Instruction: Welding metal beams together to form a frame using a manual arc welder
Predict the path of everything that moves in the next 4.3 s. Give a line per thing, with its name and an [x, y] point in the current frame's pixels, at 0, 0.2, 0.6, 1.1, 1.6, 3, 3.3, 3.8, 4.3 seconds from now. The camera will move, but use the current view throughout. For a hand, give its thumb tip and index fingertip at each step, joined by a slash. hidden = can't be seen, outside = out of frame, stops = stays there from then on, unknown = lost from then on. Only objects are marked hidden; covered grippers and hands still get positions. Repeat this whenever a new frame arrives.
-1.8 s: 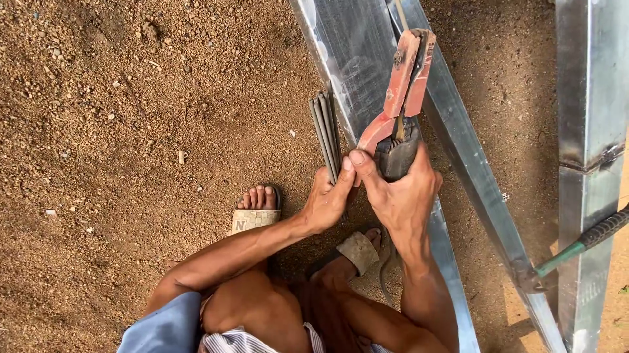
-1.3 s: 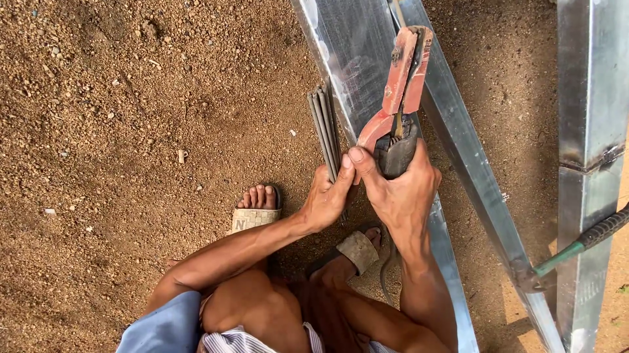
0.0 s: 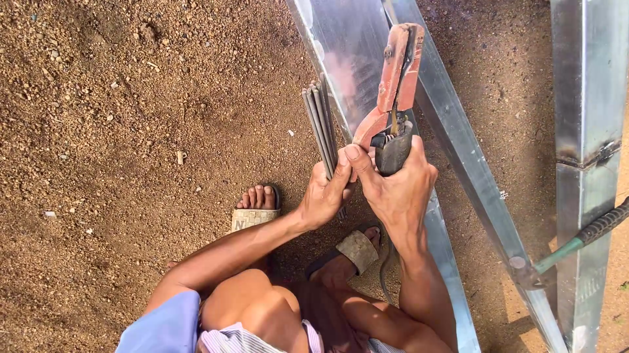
left hand: [348, 153]/[361, 180] [339, 158]/[353, 176] [337, 163]/[351, 183] [341, 155]/[354, 177] [338, 164]/[352, 183] [334, 162]/[347, 177] [340, 162]/[357, 177] [338, 161]/[351, 176] [336, 165]/[351, 181]

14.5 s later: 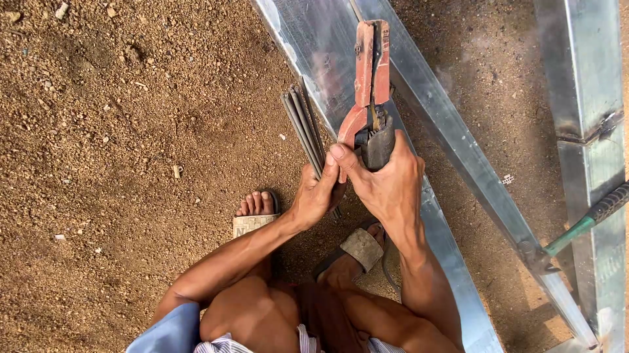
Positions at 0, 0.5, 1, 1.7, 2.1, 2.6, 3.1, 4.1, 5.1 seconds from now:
red electrode holder clamp: [371, 104] [375, 106] [371, 103] [377, 126] [304, 150] [272, 164] [257, 183] [242, 189] [251, 193]
bundle of grey welding rods: [309, 139] [311, 140] [309, 138] [295, 146] [244, 158] [226, 165] [205, 177] [191, 181] [203, 183]
hammer with green and black handle: [584, 223] [584, 223] [584, 223] [584, 223] [584, 223] [587, 229] [571, 206] [476, 69] [390, 36]
left hand: [328, 164]/[348, 180] [329, 165]/[348, 181] [331, 169]/[355, 177] [347, 193]/[358, 169] [291, 199]/[287, 210] [257, 199]/[270, 207] [241, 216]/[247, 214] [224, 219]/[257, 201] [235, 220]/[241, 227]
right hand: [341, 145]/[378, 140] [343, 147]/[379, 142] [340, 144]/[378, 138] [385, 180]/[374, 166] [609, 198]/outside [569, 219]/[560, 225] unknown

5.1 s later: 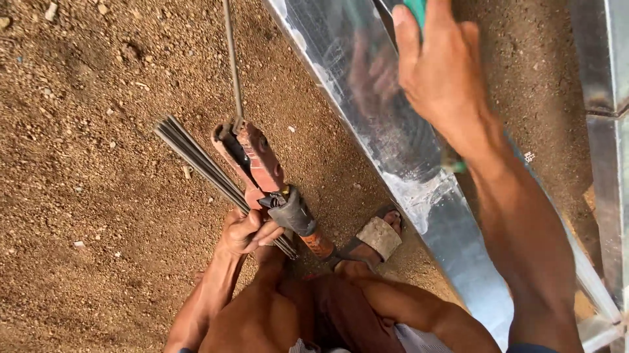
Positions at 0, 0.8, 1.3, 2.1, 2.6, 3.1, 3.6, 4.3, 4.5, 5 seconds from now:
red electrode holder clamp: [270, 190] [248, 193] [386, 152] [402, 118] [393, 95] [391, 91] stops
bundle of grey welding rods: [221, 183] [205, 175] [300, 156] [337, 149] [327, 136] stops
hammer with green and black handle: [417, 12] [596, 68] [596, 112] stops
left hand: [256, 219]/[263, 225] [240, 211]/[278, 201] [347, 199]/[354, 182] [354, 166]/[371, 189] [347, 153]/[372, 180] [342, 155]/[371, 171] [344, 152]/[372, 178] [342, 159]/[367, 169] [343, 161]/[366, 169] [344, 158]/[368, 163]
right hand: [401, 11]/outside [582, 53]/[598, 48] [510, 170]/[487, 154] [369, 173]/[404, 165] [363, 156]/[398, 152] [362, 151]/[398, 152] [363, 152]/[399, 152] [362, 154]/[399, 153] [362, 154]/[397, 148] [362, 153]/[397, 154]

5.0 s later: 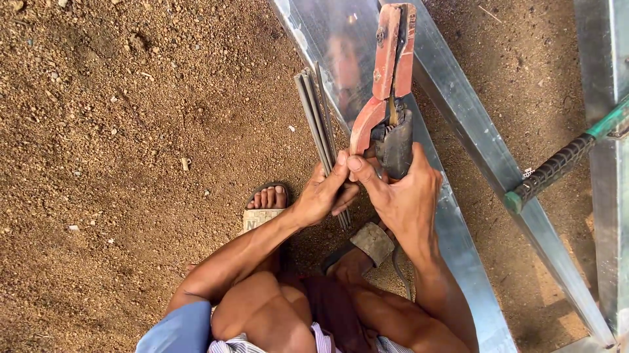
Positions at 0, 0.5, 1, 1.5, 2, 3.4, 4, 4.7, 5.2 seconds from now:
red electrode holder clamp: [390, 99] [396, 99] [403, 98] [400, 98] [402, 99] [389, 100] stops
left hand: [340, 163]/[364, 169] [345, 161]/[372, 171] [347, 162]/[370, 178] [343, 164]/[358, 187] [345, 164]/[362, 187] [336, 168]/[361, 172] [337, 168]/[365, 169] [336, 165]/[361, 172] [336, 167]/[361, 174]

